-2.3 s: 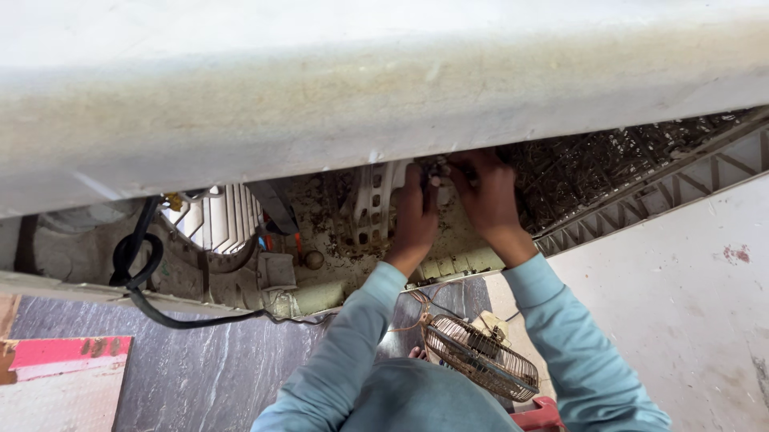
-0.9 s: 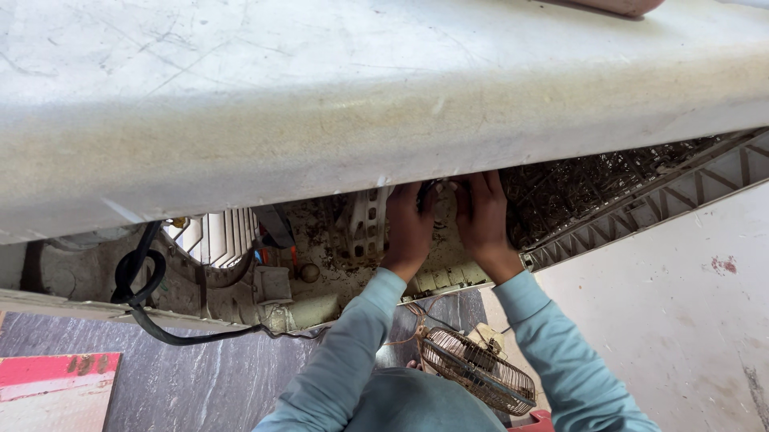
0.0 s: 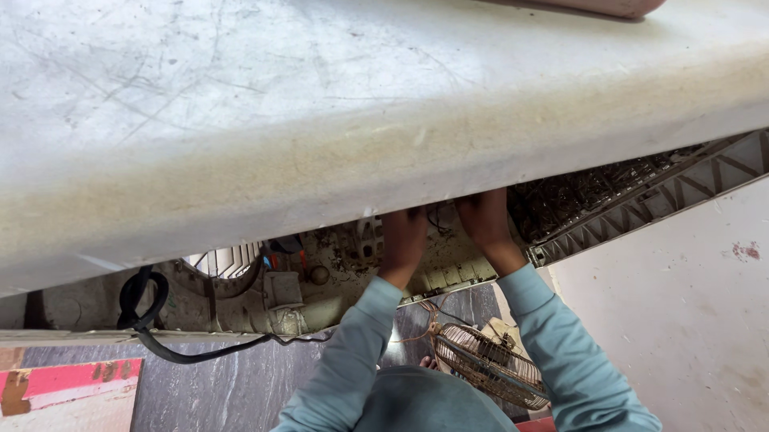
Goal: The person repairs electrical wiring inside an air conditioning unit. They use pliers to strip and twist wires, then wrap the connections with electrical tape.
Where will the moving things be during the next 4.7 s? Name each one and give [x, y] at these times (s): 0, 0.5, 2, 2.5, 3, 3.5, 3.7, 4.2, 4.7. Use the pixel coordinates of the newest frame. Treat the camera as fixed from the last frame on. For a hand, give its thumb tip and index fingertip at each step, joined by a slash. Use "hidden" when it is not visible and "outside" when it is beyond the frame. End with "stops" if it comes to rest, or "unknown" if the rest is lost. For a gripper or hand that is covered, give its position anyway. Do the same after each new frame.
bundle of spliced electrical wires: [435, 216] [432, 215] hidden hidden hidden hidden hidden [450, 187] [448, 188]
left hand: [424, 200]/[415, 184] [417, 197]/[420, 182] [442, 207]/[442, 196] [457, 202]/[447, 189] [440, 203]/[435, 193] [441, 201]/[437, 194] [445, 196]/[441, 188] [444, 191]/[447, 174] [454, 197]/[451, 179]
right hand: [456, 188]/[459, 171] [443, 195]/[443, 179] [471, 201]/[473, 191] [471, 205]/[470, 187] [472, 193]/[471, 186] [467, 205]/[468, 190] [464, 204]/[466, 193] [469, 194]/[468, 179] [458, 188]/[452, 193]

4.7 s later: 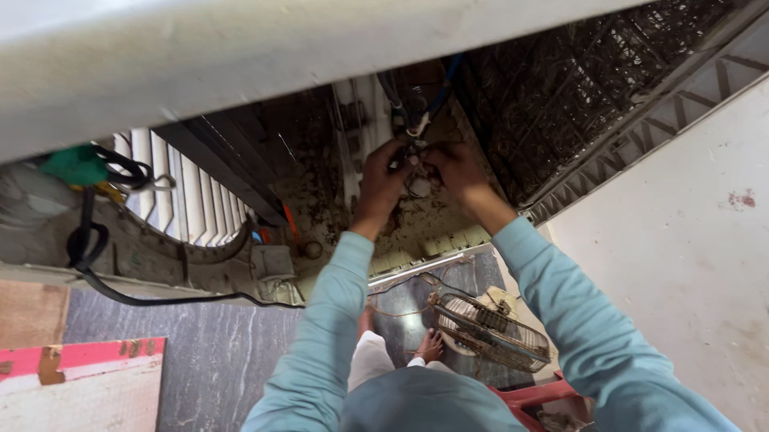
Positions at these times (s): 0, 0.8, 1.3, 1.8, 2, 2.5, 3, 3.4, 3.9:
bundle of spliced electrical wires: [413, 149] [397, 141] [401, 144] [402, 147] [402, 146] [407, 154] [404, 156] [402, 154] [398, 156]
left hand: [417, 157]/[415, 140] [398, 147]/[402, 140] [406, 145]/[406, 150] [404, 146]/[406, 150] [403, 148]/[409, 152] [409, 162]/[413, 161] [402, 162]/[405, 156] stops
right hand: [423, 148]/[419, 154] [410, 163]/[404, 146] [404, 159]/[404, 146] [405, 164]/[409, 153] [413, 170]/[412, 146] [420, 174]/[417, 156] [412, 163]/[407, 161] [418, 178]/[414, 155] [419, 181]/[411, 165]

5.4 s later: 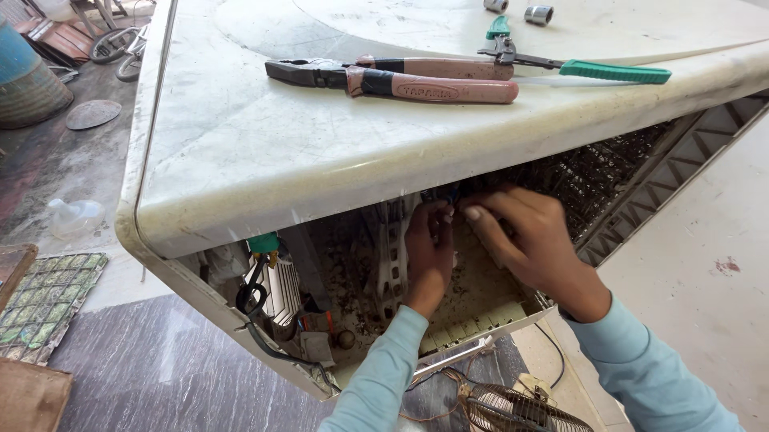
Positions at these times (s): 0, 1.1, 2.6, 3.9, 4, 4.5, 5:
bundle of spliced electrical wires: [453, 206] [441, 228] hidden hidden hidden hidden hidden
left hand: [446, 219]/[444, 205] [440, 248]/[435, 227] [375, 337]/[371, 335] outside outside unknown
right hand: [476, 211]/[475, 203] [580, 54]/[574, 51] [356, 312]/[342, 303] outside outside outside outside

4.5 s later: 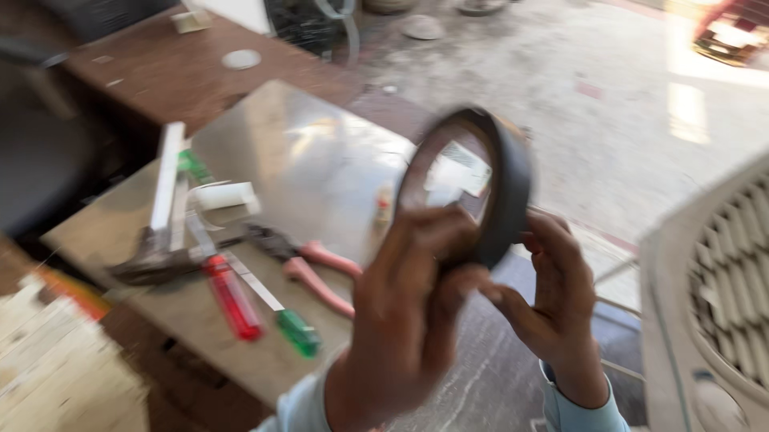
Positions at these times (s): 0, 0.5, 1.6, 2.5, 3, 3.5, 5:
roll of black electrical tape: [464, 190] outside outside outside outside outside outside
left hand: [464, 248]/[463, 227] outside outside outside outside outside outside
right hand: [483, 288]/[517, 217] outside outside outside outside outside outside

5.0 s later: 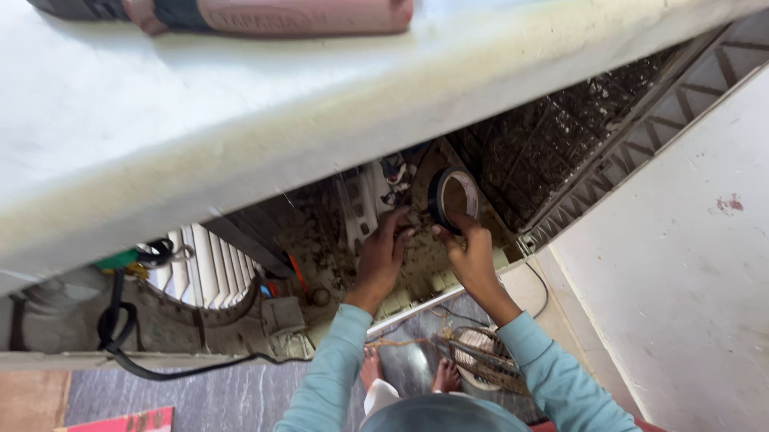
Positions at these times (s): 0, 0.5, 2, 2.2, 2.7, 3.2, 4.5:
roll of black electrical tape: [454, 199] [445, 206] [439, 274] [450, 210] [421, 240] [433, 275] [425, 267]
bundle of spliced electrical wires: [406, 209] [408, 219] [422, 224] [418, 231] [417, 229] [416, 226] hidden
left hand: [408, 233]/[410, 212] [417, 239]/[413, 225] [419, 246]/[429, 236] [425, 245]/[425, 230] [416, 239]/[418, 221] [417, 234]/[418, 224] [419, 239]/[421, 227]
right hand: [437, 230]/[441, 216] [429, 237]/[434, 219] [460, 265]/[454, 260] [488, 196]/[473, 192] [421, 273]/[428, 236] [443, 284]/[436, 295] [417, 298]/[413, 296]

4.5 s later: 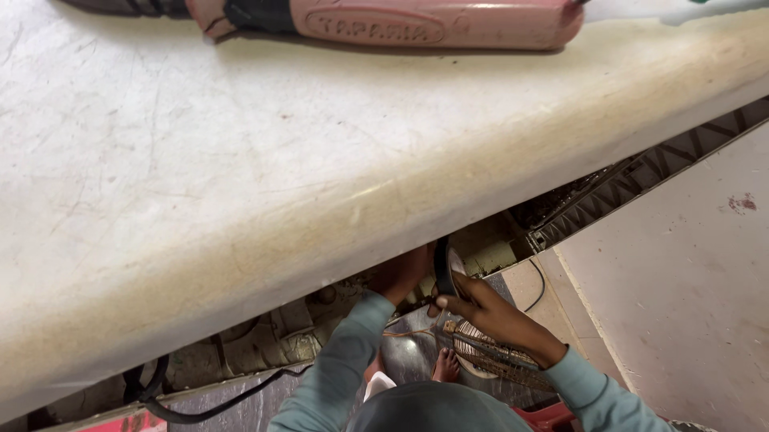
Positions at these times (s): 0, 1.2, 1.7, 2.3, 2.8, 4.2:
roll of black electrical tape: [447, 269] [442, 258] [433, 268] [467, 214] [438, 248] [409, 212]
bundle of spliced electrical wires: hidden [421, 202] [412, 202] [429, 203] [419, 190] [421, 167]
left hand: [438, 238]/[438, 225] [443, 228]/[439, 224] [434, 225]/[428, 225] [438, 228]/[450, 208] [440, 232]/[428, 209] [420, 230]/[415, 219]
right hand: [440, 301]/[434, 298] [438, 284]/[438, 259] [430, 283]/[425, 269] [484, 181]/[454, 190] [452, 220]/[430, 226] [435, 218]/[443, 176]

